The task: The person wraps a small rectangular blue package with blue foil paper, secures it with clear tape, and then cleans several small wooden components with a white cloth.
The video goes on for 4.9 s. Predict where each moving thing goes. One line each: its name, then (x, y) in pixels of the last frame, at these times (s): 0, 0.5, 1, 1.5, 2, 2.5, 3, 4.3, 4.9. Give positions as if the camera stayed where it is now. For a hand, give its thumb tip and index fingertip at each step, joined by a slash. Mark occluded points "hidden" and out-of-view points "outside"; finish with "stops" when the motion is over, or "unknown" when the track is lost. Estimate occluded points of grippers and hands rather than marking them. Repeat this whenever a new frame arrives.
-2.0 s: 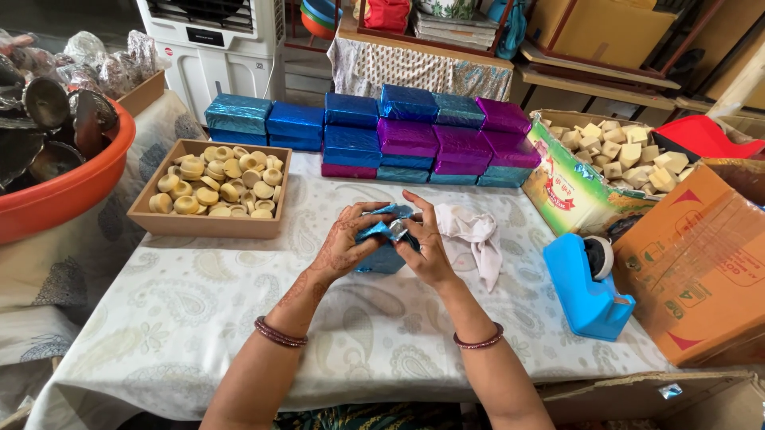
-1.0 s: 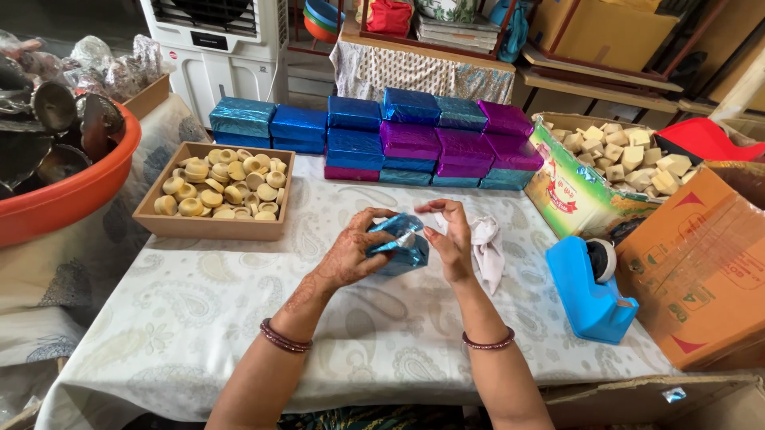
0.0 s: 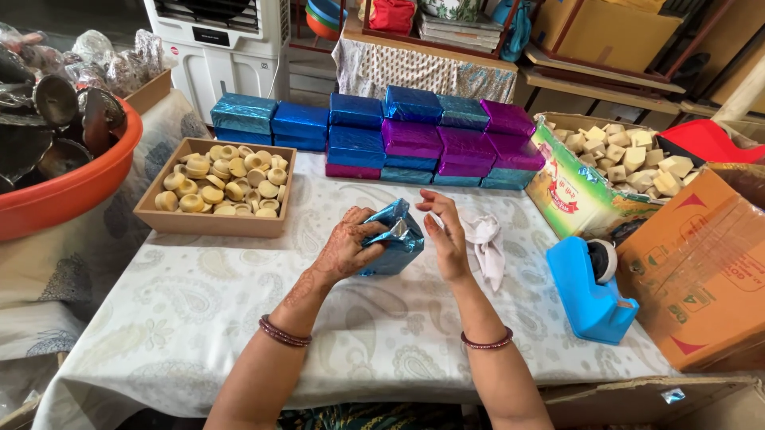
left hand: (382, 246)/(389, 232) (390, 261)/(400, 242) (388, 260)/(398, 242) (388, 261)/(401, 238) (387, 261)/(402, 233) (386, 259)/(402, 233) (390, 245)/(401, 229) (389, 245)/(386, 233) (387, 236)/(383, 237)
right hand: (426, 219)/(418, 209) (420, 230)/(428, 209) (418, 234)/(419, 214) (412, 234)/(414, 216) (415, 240)/(411, 216) (424, 238)/(410, 214) (401, 240)/(409, 207) (402, 243)/(398, 236) (406, 242)/(407, 228)

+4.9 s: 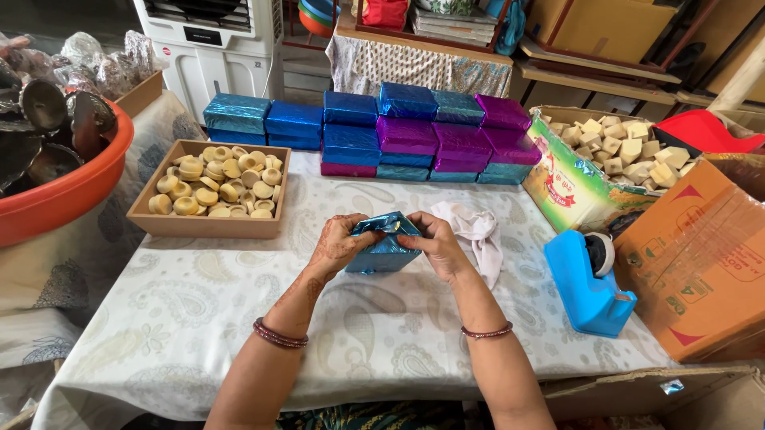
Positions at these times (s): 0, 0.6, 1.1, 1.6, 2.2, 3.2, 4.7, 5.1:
left hand: (380, 233)/(377, 234) (383, 236)/(383, 230) (385, 234)/(381, 236) (377, 236)/(385, 230) (373, 238)/(382, 229) (377, 240)/(381, 227) (382, 240)/(388, 223) (382, 243)/(389, 226)

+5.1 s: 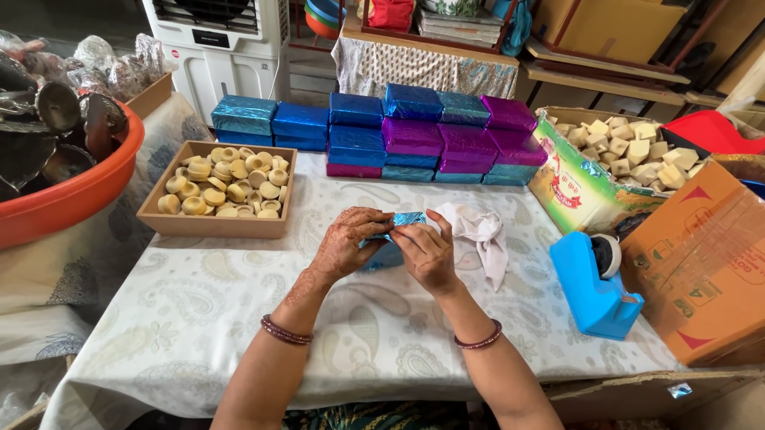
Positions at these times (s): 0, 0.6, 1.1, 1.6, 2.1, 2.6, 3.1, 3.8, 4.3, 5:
light blue foil-wrapped box: (388, 242) (381, 238) (384, 238) (399, 234) (398, 237) (399, 236) (413, 243) (390, 244) (395, 246) (401, 240)
piece of clear tape: hidden hidden hidden hidden hidden (640, 303) (544, 274) (406, 228) (406, 232) (411, 233)
left hand: (384, 241)/(391, 224) (376, 228)/(382, 215) (379, 227)/(383, 220) (392, 220)/(397, 212) (390, 224)/(395, 215) (391, 223)/(396, 214) (405, 237)/(410, 231) (387, 239)/(381, 211) (390, 241)/(401, 227) (404, 239)/(401, 232)
right hand: (396, 236)/(392, 233) (388, 248)/(388, 244) (552, 201)/(554, 196) (631, 271)/(623, 280) (635, 282)/(645, 266) (640, 307)/(661, 293) (540, 276)/(560, 264) (407, 226)/(421, 217) (409, 232)/(425, 224) (407, 241)/(419, 235)

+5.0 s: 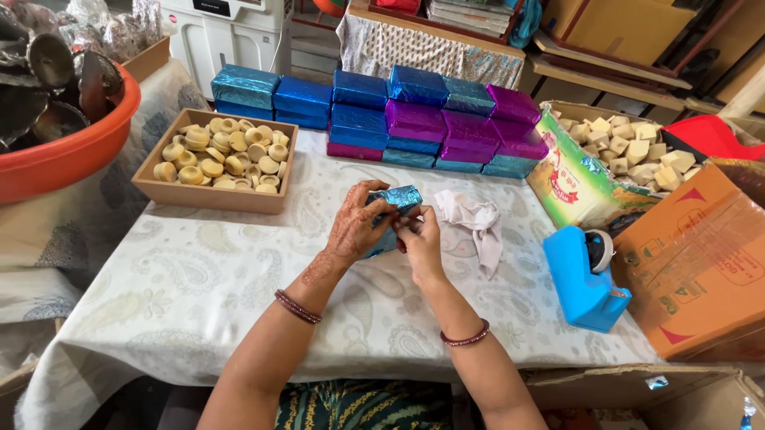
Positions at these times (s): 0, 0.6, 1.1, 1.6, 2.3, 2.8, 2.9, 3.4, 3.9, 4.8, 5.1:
white cloth: (476, 222) (476, 222) (476, 222) (466, 206) (405, 213) (387, 240) (399, 237) (378, 214) (408, 207) (379, 210) (355, 223)
left hand: (393, 217)/(390, 210) (388, 228)/(379, 172) (382, 217)/(353, 157) (377, 244)/(371, 168) (370, 243)/(342, 168) (367, 250)/(339, 171) (368, 249)/(343, 174) (365, 248)/(344, 176) (371, 254)/(349, 177) (367, 257)/(339, 177) (360, 253)/(339, 175)
right hand: (396, 221)/(409, 216) (416, 217)/(428, 209) (409, 211)/(420, 200) (457, 215)/(470, 206) (370, 224)/(369, 203) (408, 232)/(397, 238) (413, 226)/(405, 234) (360, 229)/(354, 216) (380, 214)/(404, 208) (360, 224)/(371, 201) (364, 239)/(352, 231)

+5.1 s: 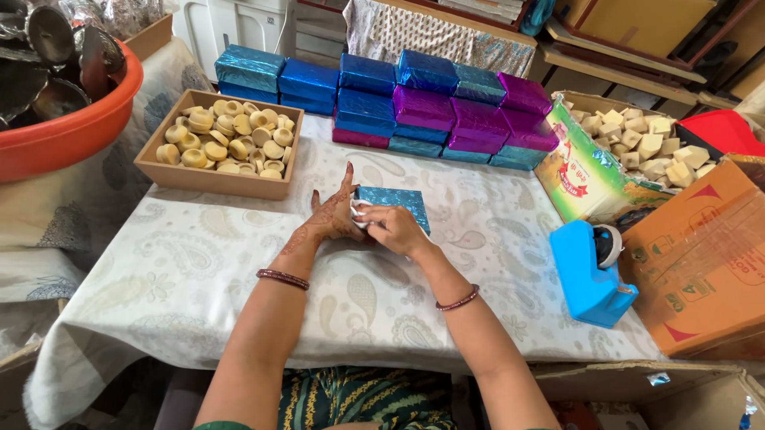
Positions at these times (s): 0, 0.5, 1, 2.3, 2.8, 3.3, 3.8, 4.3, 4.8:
light blue foil-wrapped box: (392, 210) (383, 213) (392, 212) (389, 210) (382, 204) (349, 120) (314, 103) (295, 78) (291, 69)
white cloth: (362, 213) (406, 190) (409, 214) (397, 226) (471, 119) stops
left hand: (365, 242)/(345, 162) (373, 247)/(348, 163) (374, 249)/(352, 165) (372, 244)/(344, 160) (366, 234)/(348, 161) (334, 154)/(314, 95) (303, 137)/(276, 97) (250, 136)/(194, 124) (227, 126)/(197, 117)
right hand: (369, 228)/(358, 219) (396, 201)/(403, 185) (395, 230)/(401, 228) (414, 217)/(403, 215) (392, 212)/(403, 185) (408, 215)/(412, 194) (594, 127)/(598, 120) (556, 145)/(582, 119) (571, 156)/(603, 140)

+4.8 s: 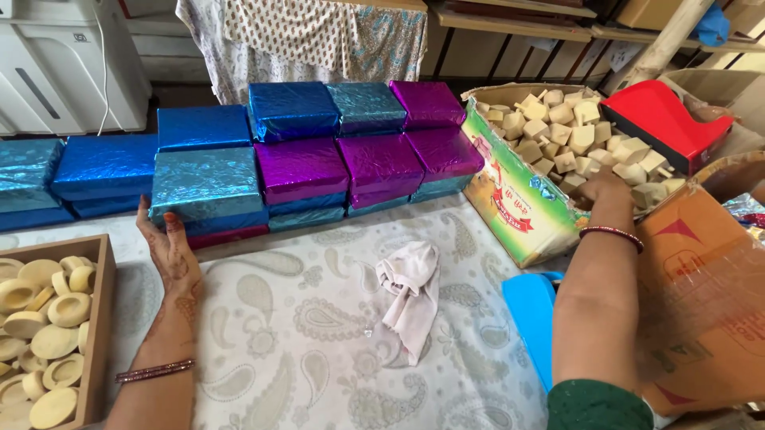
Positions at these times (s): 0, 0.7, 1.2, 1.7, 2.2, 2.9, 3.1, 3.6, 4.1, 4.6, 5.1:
light blue foil-wrapped box: (206, 186) (204, 194) (201, 192) (311, 113) stops
white cloth: (409, 290) (409, 290) (409, 290) (409, 290) (409, 290) (385, 185) (322, 184) (337, 182) (345, 190) (358, 187) (361, 199)
wooden spinning top: hidden hidden hidden (672, 105) (352, 173) (372, 178) (359, 178) (363, 174) (379, 187) (356, 164) (399, 182)
wooden spinning top: hidden hidden hidden (644, 115) (345, 211) (357, 234) stops
left hand: (171, 212)/(143, 196) (181, 214)/(158, 197) (190, 209)/(174, 191) (245, 165)/(222, 158) (349, 158)/(345, 149) (372, 192)/(365, 165) (373, 184)/(362, 165) (375, 183)/(365, 159) (384, 200)/(380, 174) (358, 169)/(342, 153) (398, 188)/(400, 175)
right hand: (579, 184)/(616, 162) (583, 189)/(599, 187) (598, 193)/(619, 182) (643, 120)/(717, 88) (365, 172)/(364, 159) (421, 180)/(417, 173) (375, 187)/(370, 179) (394, 177)/(387, 162) (391, 175)/(389, 161) (401, 184)/(391, 171) (427, 181)/(426, 154)

